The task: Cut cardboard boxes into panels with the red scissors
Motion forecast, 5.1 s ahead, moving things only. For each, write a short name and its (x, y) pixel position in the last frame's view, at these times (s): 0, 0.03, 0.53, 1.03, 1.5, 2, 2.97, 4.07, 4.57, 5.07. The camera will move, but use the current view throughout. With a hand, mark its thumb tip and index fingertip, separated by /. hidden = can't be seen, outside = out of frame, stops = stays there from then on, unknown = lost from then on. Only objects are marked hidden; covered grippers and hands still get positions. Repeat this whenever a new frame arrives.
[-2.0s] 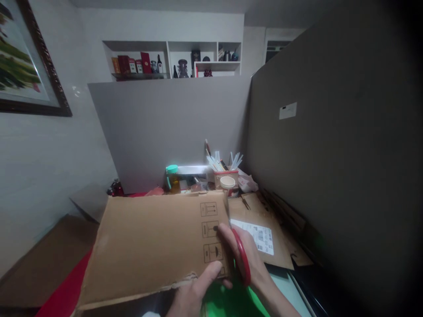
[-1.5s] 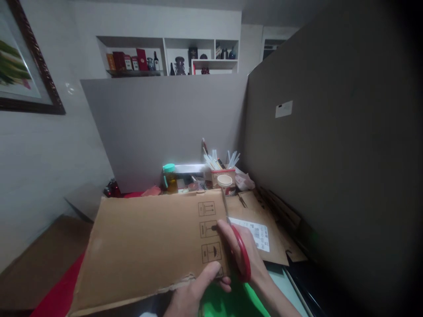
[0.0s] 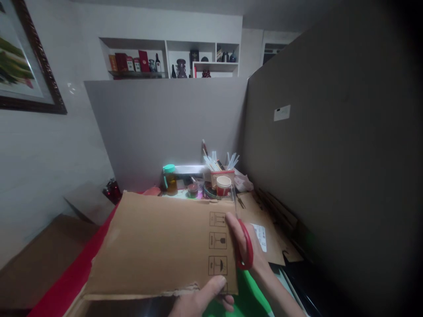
cardboard panel with printed handling symbols: (169, 247) (168, 246) (159, 205) (184, 212) (202, 196) (170, 196) (159, 190) (164, 199) (162, 200) (167, 201)
red-handled scissors: (241, 227) (241, 227) (233, 228) (237, 222) (243, 221) (220, 234) hidden (209, 249) stops
left hand: (225, 273)/(232, 303) (225, 274)/(232, 302) (194, 234)/(202, 223) (168, 245)/(185, 219) (187, 222)/(191, 218) (188, 223)/(193, 219) (184, 218)/(191, 218) (188, 225)/(193, 232) (188, 225)/(192, 228) (191, 230)/(198, 236)
right hand: (228, 212)/(232, 236) (228, 211)/(233, 236) (218, 217)/(222, 239) (223, 220)/(223, 229) (223, 219)/(229, 226) (205, 233)/(210, 245) unknown

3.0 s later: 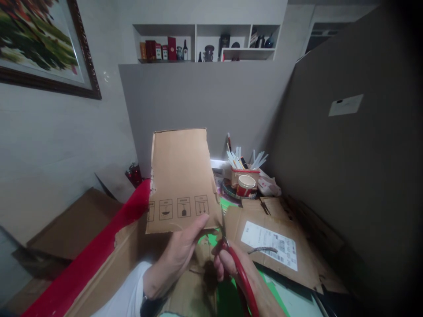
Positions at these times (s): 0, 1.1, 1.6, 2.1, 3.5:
cardboard panel with printed handling symbols: (182, 180) (185, 191) (184, 192) (188, 193) (195, 201)
red-handled scissors: hidden (230, 253) (229, 253) (233, 254) (238, 260)
left hand: (206, 214)/(214, 216) (209, 222)/(214, 231) (209, 223)/(212, 226) (212, 228)/(218, 236) (216, 241)/(226, 265)

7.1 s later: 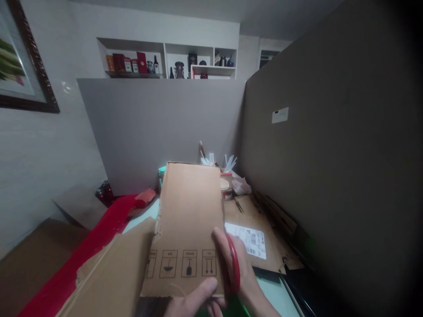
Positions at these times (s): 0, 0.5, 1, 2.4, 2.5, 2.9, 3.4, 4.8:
cardboard panel with printed handling symbols: (188, 227) (193, 230) (199, 233) (192, 204) (196, 201) (211, 203) (181, 218) (151, 198)
red-handled scissors: (230, 245) (234, 239) (247, 229) (249, 230) (251, 228) (256, 226) (234, 235) (205, 258)
right hand: (214, 226)/(217, 250) (218, 223)/(221, 246) (236, 213)/(233, 233) (229, 227)/(235, 224) (229, 226)/(236, 224) (235, 220)/(240, 223) (213, 232)/(218, 240) (190, 255)/(189, 269)

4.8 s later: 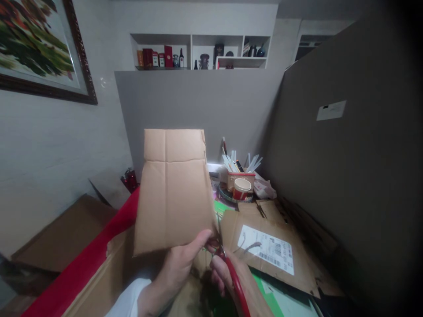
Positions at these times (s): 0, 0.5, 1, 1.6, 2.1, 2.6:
cardboard panel with printed handling symbols: (175, 189) (178, 192) (180, 196) (181, 201) (193, 206) (190, 205)
red-handled scissors: (226, 260) (227, 256) (228, 257) (234, 259) stops
right hand: (211, 254)/(208, 267) (209, 252)/(208, 261) (212, 247)/(214, 271) (215, 247)/(223, 274) (223, 242)/(226, 266) (219, 247)/(223, 267)

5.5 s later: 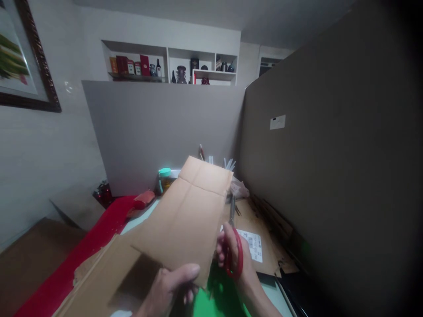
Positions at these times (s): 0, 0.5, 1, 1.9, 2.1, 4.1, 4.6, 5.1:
cardboard panel with printed handling symbols: (188, 218) (176, 196) (171, 217) (188, 211) (187, 220) (184, 244) (187, 247) (161, 205)
red-handled scissors: (233, 232) (252, 225) (236, 234) (233, 233) (247, 228) (231, 237) (237, 231) (231, 230)
left hand: (197, 263)/(193, 293) (140, 226)/(130, 224) unknown
right hand: (223, 219)/(219, 240) (236, 217)/(233, 223) (219, 229)/(226, 240) (214, 232)/(220, 244) (224, 225)/(226, 226) (211, 236)/(219, 238) (216, 234)/(221, 235) (213, 231)/(217, 238)

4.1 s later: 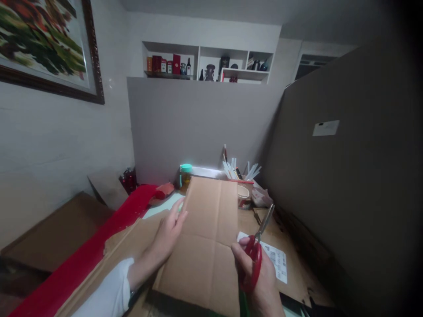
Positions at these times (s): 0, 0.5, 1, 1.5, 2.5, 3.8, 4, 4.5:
cardboard panel with printed handling symbols: (204, 242) (207, 246) (186, 198) (202, 248) (233, 244) (182, 186) (183, 184) (181, 188)
red-handled scissors: (255, 247) (264, 242) (257, 240) (266, 239) (299, 245) (224, 258) (223, 258) (223, 261)
left hand: (189, 213)/(186, 197) (183, 213)/(192, 196) (178, 206)/(179, 192) (193, 238)/(204, 216) (169, 217)/(203, 233) (197, 219)/(205, 221) (197, 221)/(205, 222) (197, 221)/(202, 219)
right hand: (233, 240)/(240, 245) (241, 239)/(243, 242) (238, 236)/(239, 244) (244, 232)/(241, 230) (277, 230)/(279, 236) (212, 257)/(210, 271) (212, 258)/(212, 275) (208, 262)/(216, 283)

